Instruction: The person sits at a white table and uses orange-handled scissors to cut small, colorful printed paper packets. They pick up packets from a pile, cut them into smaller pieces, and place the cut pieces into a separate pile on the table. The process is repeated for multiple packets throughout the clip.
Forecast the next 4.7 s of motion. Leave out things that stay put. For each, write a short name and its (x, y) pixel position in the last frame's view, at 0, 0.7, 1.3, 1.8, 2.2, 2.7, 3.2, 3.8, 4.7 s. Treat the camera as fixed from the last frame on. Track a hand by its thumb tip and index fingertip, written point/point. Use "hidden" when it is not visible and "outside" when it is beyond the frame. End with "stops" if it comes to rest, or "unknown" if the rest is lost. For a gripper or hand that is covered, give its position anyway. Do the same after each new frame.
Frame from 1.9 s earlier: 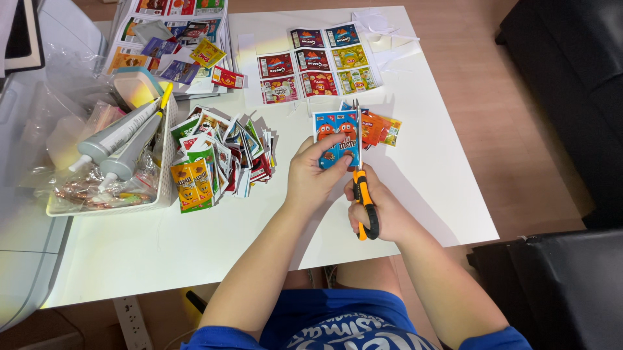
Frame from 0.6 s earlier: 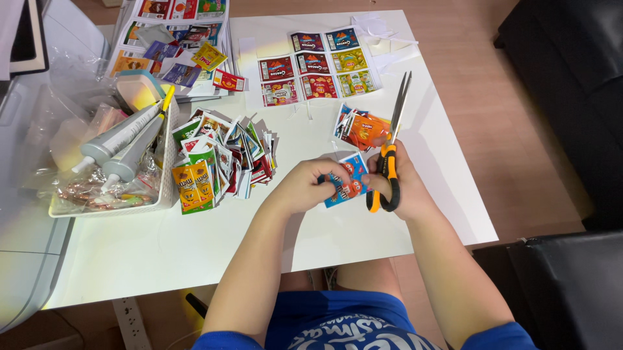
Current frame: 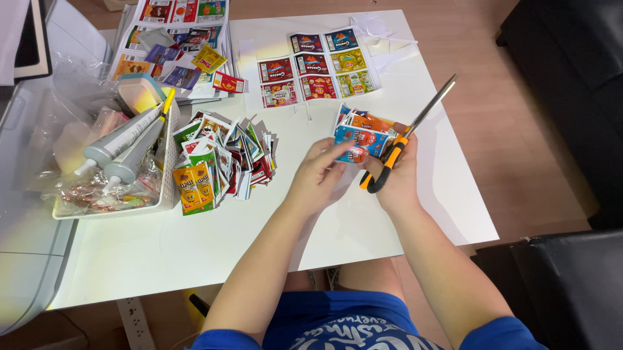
orange and black scissors: (399, 144) (359, 176) (354, 179) stops
blue M&M's paper packet: (360, 145) (315, 129) (318, 130) stops
left hand: (339, 163)/(349, 142) (324, 150)/(312, 122) (327, 151)/(316, 125) stops
right hand: (363, 159)/(390, 125) (349, 210)/(347, 163) (340, 212)/(343, 168) (342, 211)/(346, 168) (343, 212)/(345, 167) (344, 212)/(343, 167) (344, 212)/(344, 168) (343, 215)/(341, 173) (353, 220)/(341, 177)

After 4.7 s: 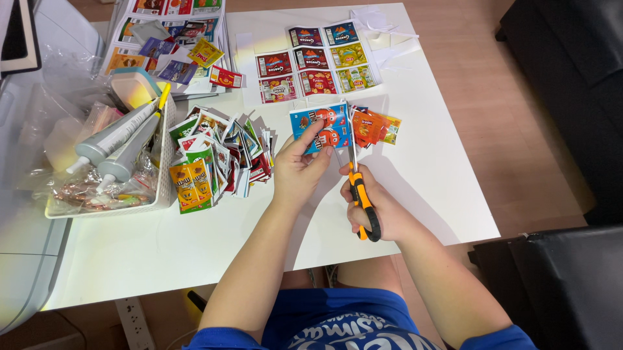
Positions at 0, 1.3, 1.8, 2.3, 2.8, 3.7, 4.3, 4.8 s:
orange and black scissors: (356, 179) (355, 179) (357, 174) (355, 174) (405, 141) (398, 131) stops
blue M&M's paper packet: (320, 128) (318, 129) (325, 133) (323, 134) (327, 178) (312, 195) stops
left hand: (330, 150)/(319, 123) (328, 152)/(317, 125) (335, 156)/(326, 129) (333, 155)/(324, 129) (319, 174)/(314, 124) (362, 171)/(364, 158) (332, 159)/(331, 163) (364, 182)/(360, 160)
right hand: (354, 218)/(341, 174) (349, 211)/(341, 173) (345, 209)/(342, 167) (344, 203)/(341, 167) (395, 151)/(397, 125) (378, 151)/(386, 121) (382, 149)/(386, 122) (387, 145)/(389, 123)

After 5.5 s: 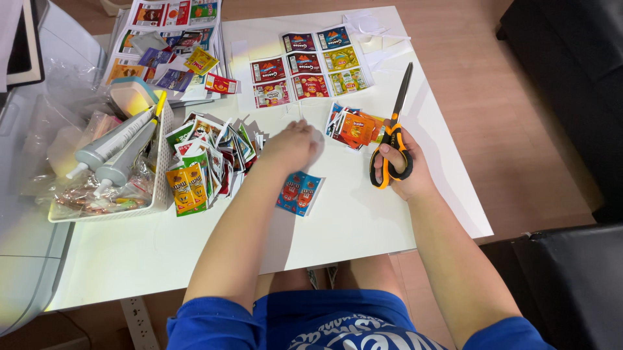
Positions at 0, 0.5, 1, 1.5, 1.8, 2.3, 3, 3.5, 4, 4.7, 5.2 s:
orange and black scissors: (393, 130) (393, 130) (390, 131) (382, 135) (382, 133) (384, 133) (387, 132) (394, 131) (390, 131) (390, 131) (381, 141)
blue M&M's paper packet: (300, 192) (300, 192) (300, 192) (300, 192) (300, 192) (289, 203) (346, 133) (350, 127) stops
yellow M&M's paper packet: (186, 187) (186, 187) (186, 187) (186, 187) (186, 187) (186, 187) (186, 187) (186, 187) hidden hidden (287, 145)
left hand: (316, 144)/(310, 130) (345, 168)/(347, 151) (303, 160)/(302, 147) (300, 132)/(285, 122) (300, 156)/(301, 134) (298, 186)/(308, 173) (342, 161)/(344, 127) (341, 153)/(338, 125) (208, 161)/(204, 146) (200, 177)/(189, 152) (276, 157)/(283, 159)
right hand: (379, 144)/(382, 123) (379, 143)/(381, 123) (377, 145)/(379, 124) (364, 158)/(368, 132) (366, 157)/(370, 130) (367, 157)/(371, 129) (373, 153)/(376, 126) (380, 149)/(383, 123) (376, 149)/(378, 123) (373, 150)/(376, 124) (372, 164)/(371, 135)

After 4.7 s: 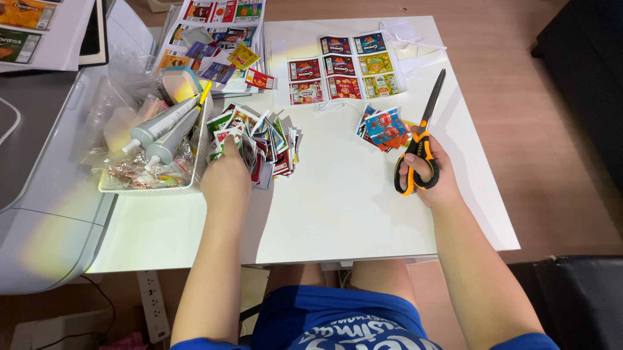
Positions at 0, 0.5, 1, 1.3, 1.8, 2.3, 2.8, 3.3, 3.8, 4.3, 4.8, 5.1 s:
orange and black scissors: (422, 136) (412, 145) (407, 149) (407, 148) (412, 145) (412, 145) (423, 141) (424, 144) (427, 142) stops
yellow M&M's paper packet: hidden (321, 140) (348, 144) (347, 145) (363, 130) stops
green M&M's paper packet: hidden (221, 178) (221, 178) (221, 178) (221, 178) (221, 178) (221, 178) (233, 170) (245, 163) (258, 154) (284, 156) (303, 159)
left hand: (232, 165)/(225, 141) (308, 152)/(315, 155) (342, 161)/(342, 144) (345, 163)/(341, 135) (357, 139)/(356, 120) (364, 141)/(362, 127) (310, 143)/(310, 134) (244, 179)/(227, 166) (237, 182)/(236, 180) (248, 167)/(254, 163) (269, 170)/(280, 164) (297, 173)/(296, 166)
right hand: (404, 154)/(408, 129) (402, 166)/(402, 139) (396, 169)/(395, 144) (395, 170)/(394, 147) (400, 164)/(400, 141) (399, 164)/(400, 140) (408, 167)/(420, 139) (415, 169)/(425, 144) (421, 164)/(424, 140) stops

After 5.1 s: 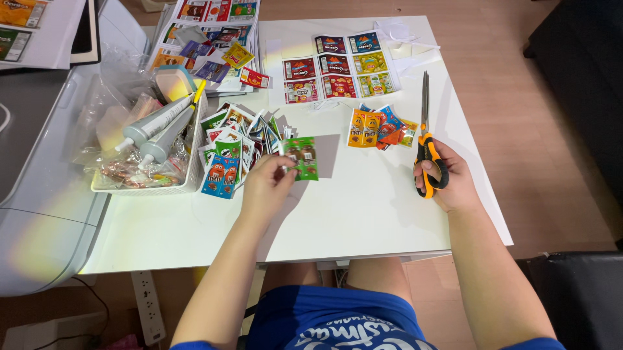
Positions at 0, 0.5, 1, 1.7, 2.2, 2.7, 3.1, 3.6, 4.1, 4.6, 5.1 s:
green M&M's paper packet: (300, 158) (365, 127) (364, 133) (364, 133) (364, 133) (364, 133) (364, 133) hidden hidden hidden hidden
blue M&M's paper packet: (221, 176) (221, 176) (221, 176) (230, 174) (234, 173) (234, 165) (304, 140) (372, 127) (363, 141) stops
left hand: (293, 172)/(293, 165) (354, 136)/(358, 124) (349, 141)/(350, 132) (230, 173)/(219, 155) (221, 164)/(215, 144) (226, 156)/(229, 148) (297, 132)/(297, 125) (366, 123)/(366, 117) (344, 130)/(341, 121) (235, 160)/(222, 145) (231, 169)/(229, 163)

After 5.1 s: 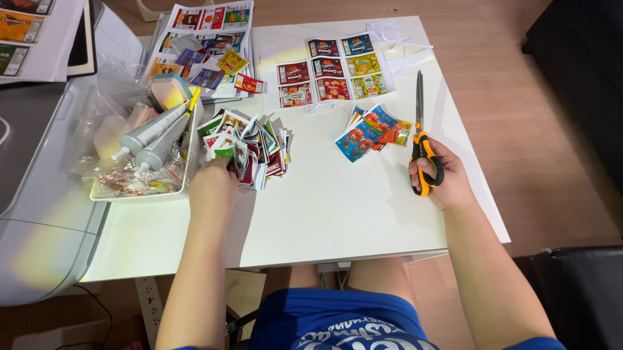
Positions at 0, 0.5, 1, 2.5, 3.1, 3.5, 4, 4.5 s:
orange and black scissors: (421, 138) (422, 141) (411, 147) (417, 141) (417, 141) (416, 139) (415, 141) (411, 146)
green Pringles paper packet: (225, 156) (298, 144) (325, 129) (400, 121) (393, 127) stops
green M&M's paper packet with white border: hidden (224, 167) (224, 167) (224, 167) (225, 155) (224, 163) (220, 159) (280, 165)
left hand: (228, 172)/(226, 167) (287, 161)/(296, 155) (329, 153)/(322, 137) (398, 142)/(395, 124) (230, 158)/(219, 150) (238, 177)/(201, 158) (212, 165)/(206, 159) (264, 165)/(249, 143)
right hand: (416, 160)/(418, 138) (418, 163)/(419, 140) (410, 171)/(411, 146) (421, 164)/(422, 142) (419, 163)/(422, 143) (419, 164)/(423, 144) (417, 164)/(420, 143) (413, 168)/(412, 159)

